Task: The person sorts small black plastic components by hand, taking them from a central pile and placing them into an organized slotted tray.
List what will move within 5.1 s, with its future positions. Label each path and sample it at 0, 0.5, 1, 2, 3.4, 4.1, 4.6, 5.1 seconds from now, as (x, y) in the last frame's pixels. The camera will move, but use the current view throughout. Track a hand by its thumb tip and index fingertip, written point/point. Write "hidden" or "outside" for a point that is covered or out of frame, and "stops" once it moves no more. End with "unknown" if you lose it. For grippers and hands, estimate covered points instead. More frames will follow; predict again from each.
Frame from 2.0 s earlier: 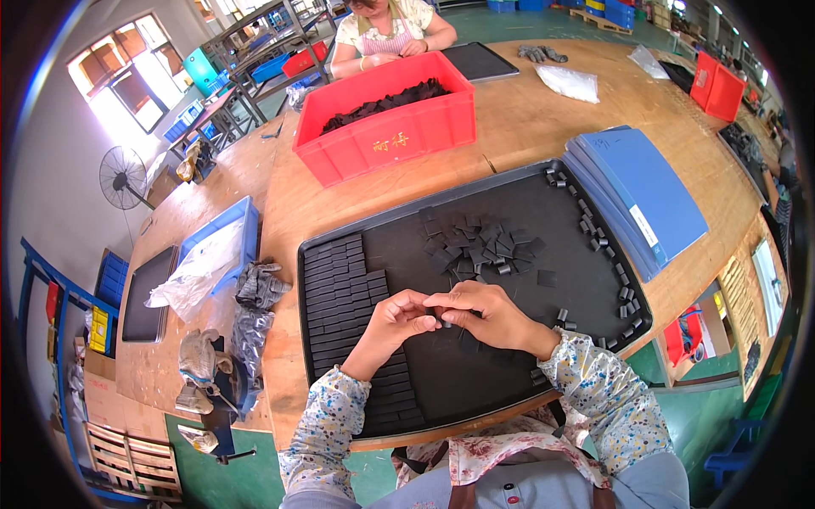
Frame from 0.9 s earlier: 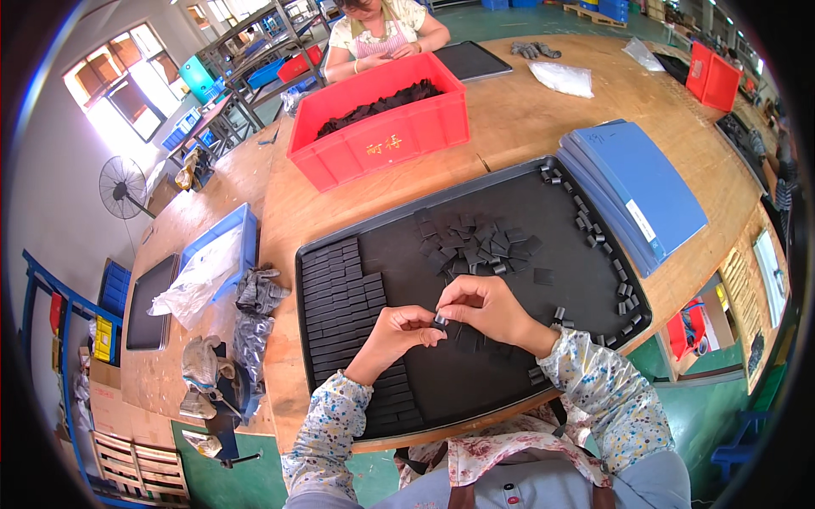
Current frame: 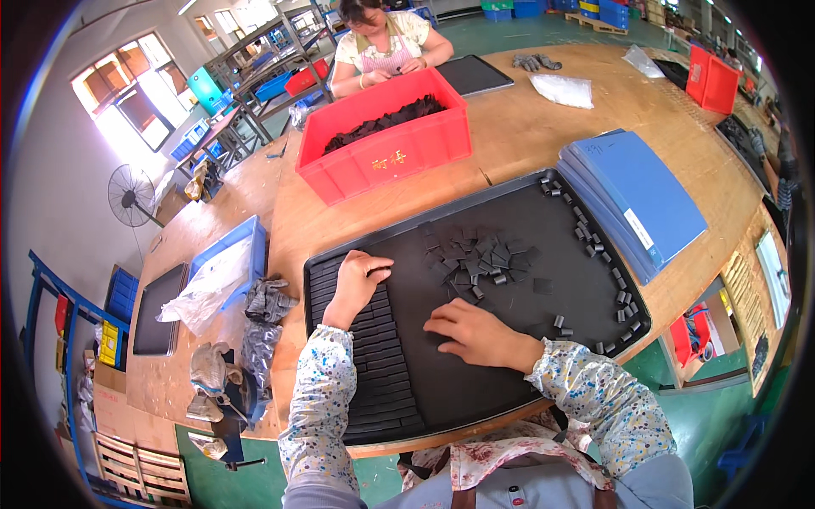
left hand: (388, 270)/(387, 260) (430, 343)/(429, 325) (437, 347)/(432, 337) (436, 354)/(441, 351) (440, 330)/(434, 324) (444, 341)/(449, 334) (379, 267)/(383, 253) (372, 282)/(378, 266)
right hand: (442, 347)/(428, 327) (451, 335)/(441, 333) (478, 302)/(473, 290) (442, 346)/(440, 340) (501, 286)/(493, 277) (451, 333)/(448, 326) (466, 317)/(456, 293) (463, 327)/(458, 312)

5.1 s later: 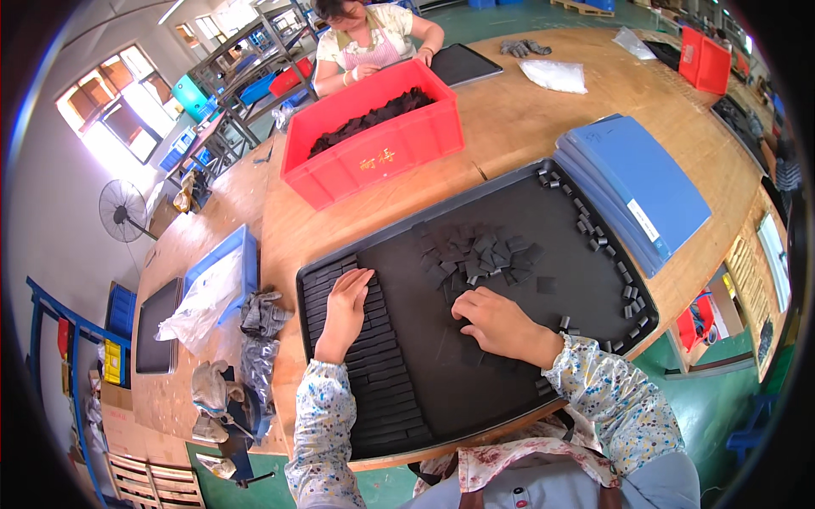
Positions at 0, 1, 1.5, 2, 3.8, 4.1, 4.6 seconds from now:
left hand: (368, 289)/(373, 272) (439, 339)/(438, 334) (441, 348)/(444, 341) (441, 345)/(448, 339) (448, 348)/(444, 348) (452, 352)/(449, 341) (446, 351)/(446, 336)
right hand: (466, 332)/(459, 317) (501, 283)/(491, 269) (454, 327)/(455, 321) (451, 341)/(444, 333) (487, 301)/(467, 287) (477, 314)/(465, 306) (451, 317)/(448, 309)

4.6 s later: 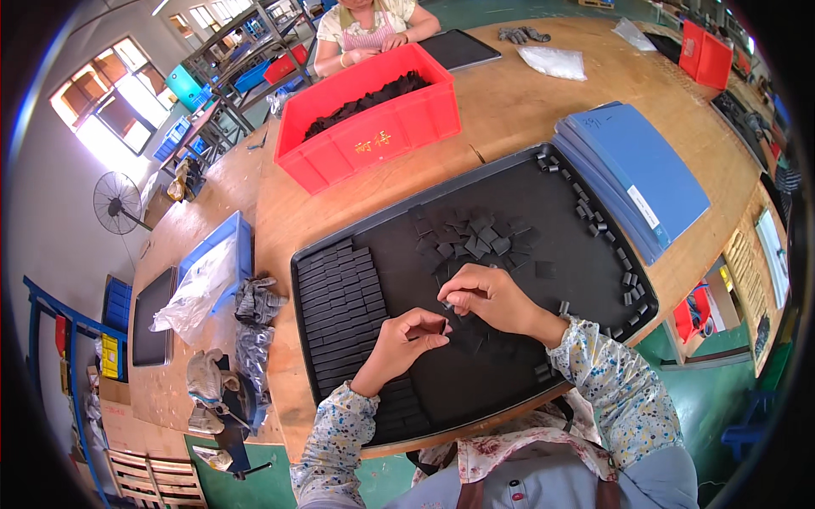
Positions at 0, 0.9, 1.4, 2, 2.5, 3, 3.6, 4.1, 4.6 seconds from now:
small flat black piece: (446, 327) (425, 303) hidden hidden hidden hidden hidden hidden hidden
left hand: (443, 339)/(443, 324) (417, 305)/(427, 296) (362, 249)/(363, 243) (430, 327)/(416, 329) (442, 349)/(442, 337) (444, 348)/(443, 339) (441, 340)/(442, 334) (441, 339)/(446, 333) (358, 247)/(364, 229)
right hand: (448, 304)/(445, 295) (446, 327)/(443, 311) (459, 350)/(451, 338) (488, 275)/(479, 272) (455, 321)/(448, 308) (458, 340)/(446, 338) (445, 328)/(445, 319) (451, 334)/(446, 329) (475, 352)/(464, 340)

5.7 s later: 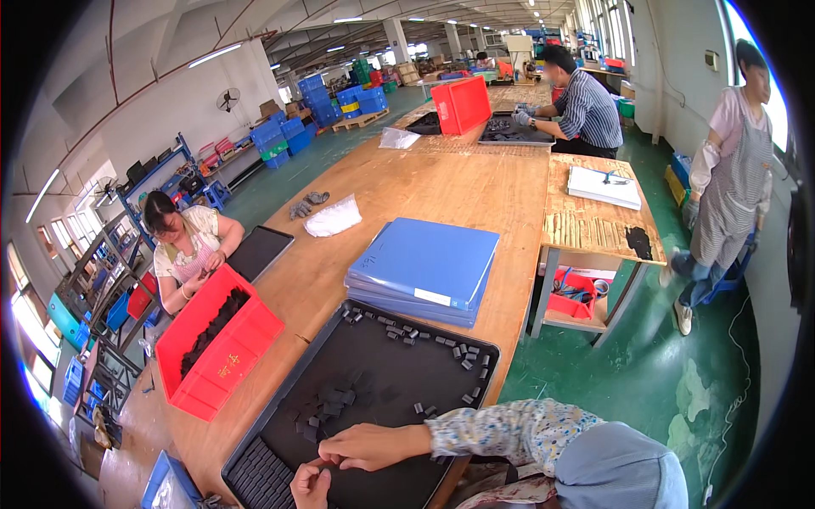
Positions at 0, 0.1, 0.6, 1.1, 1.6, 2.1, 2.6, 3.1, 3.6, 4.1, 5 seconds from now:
small flat black piece: hidden (332, 480) (355, 475) (362, 479) (364, 479) (375, 487) (381, 491) (382, 486) hidden hidden hidden
left hand: (326, 469)/(327, 467) (328, 476)/(331, 474) (360, 477)/(353, 470) (368, 482)/(364, 477) (369, 482)/(366, 477) (382, 492)/(377, 484) (388, 492)/(385, 490) (386, 488)/(390, 488) (351, 478)/(355, 475) (355, 481)/(359, 479) (374, 492)/(367, 488)
right hand: (343, 468)/(334, 458) (349, 475)/(350, 460) outside outside (427, 458)/(435, 449) (397, 431)/(394, 423) (385, 482)/(379, 476) (390, 483)/(384, 480) outside (382, 462)/(372, 457) (398, 451)/(382, 444)

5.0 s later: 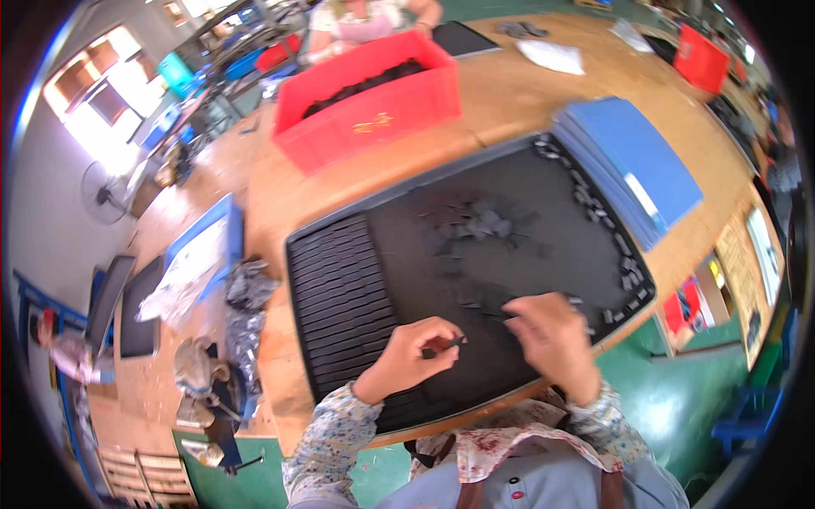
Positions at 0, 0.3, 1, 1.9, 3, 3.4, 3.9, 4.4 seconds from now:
left hand: (455, 352)/(452, 343) (473, 343)/(469, 335) (465, 343)/(473, 322) (456, 344)/(449, 340) (451, 356)/(450, 349) (460, 362)/(460, 354) (438, 320)/(444, 316) (444, 328)/(449, 327)
right hand: (519, 326)/(515, 309) (577, 308)/(575, 300) (546, 312)/(546, 291) (528, 295)/(526, 281) (475, 349)/(480, 331) (473, 352)/(474, 342) (444, 386)/(445, 378) (469, 363)/(470, 352)

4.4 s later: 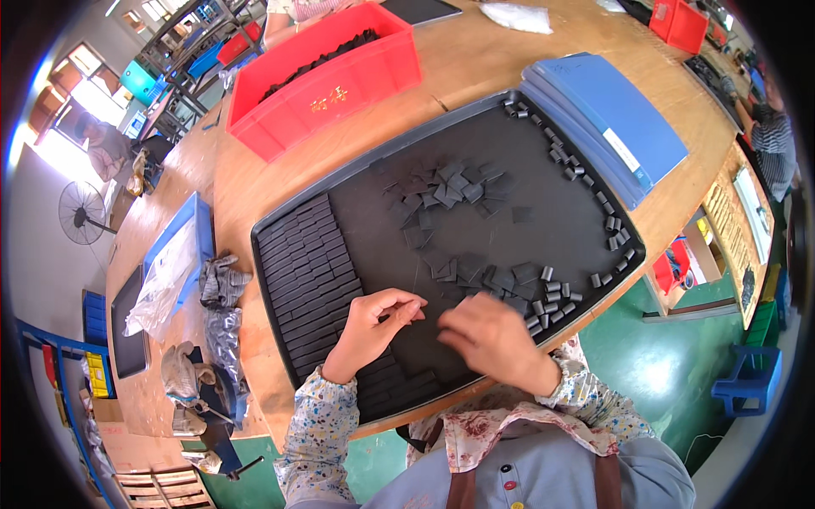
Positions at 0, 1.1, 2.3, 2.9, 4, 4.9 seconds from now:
small flat black piece: hidden hidden (434, 315) (424, 331) (443, 334) (443, 333)
left hand: (417, 305)/(423, 303) (463, 357)/(421, 367) (439, 330)/(431, 307) (427, 342)/(429, 323) (448, 345)/(448, 333) (448, 345)/(448, 334)
right hand: (448, 340)/(447, 329) (512, 273)/(520, 269) (495, 301)/(504, 290) (518, 273)/(526, 262) (466, 322)/(463, 314) (457, 337)/(442, 316)

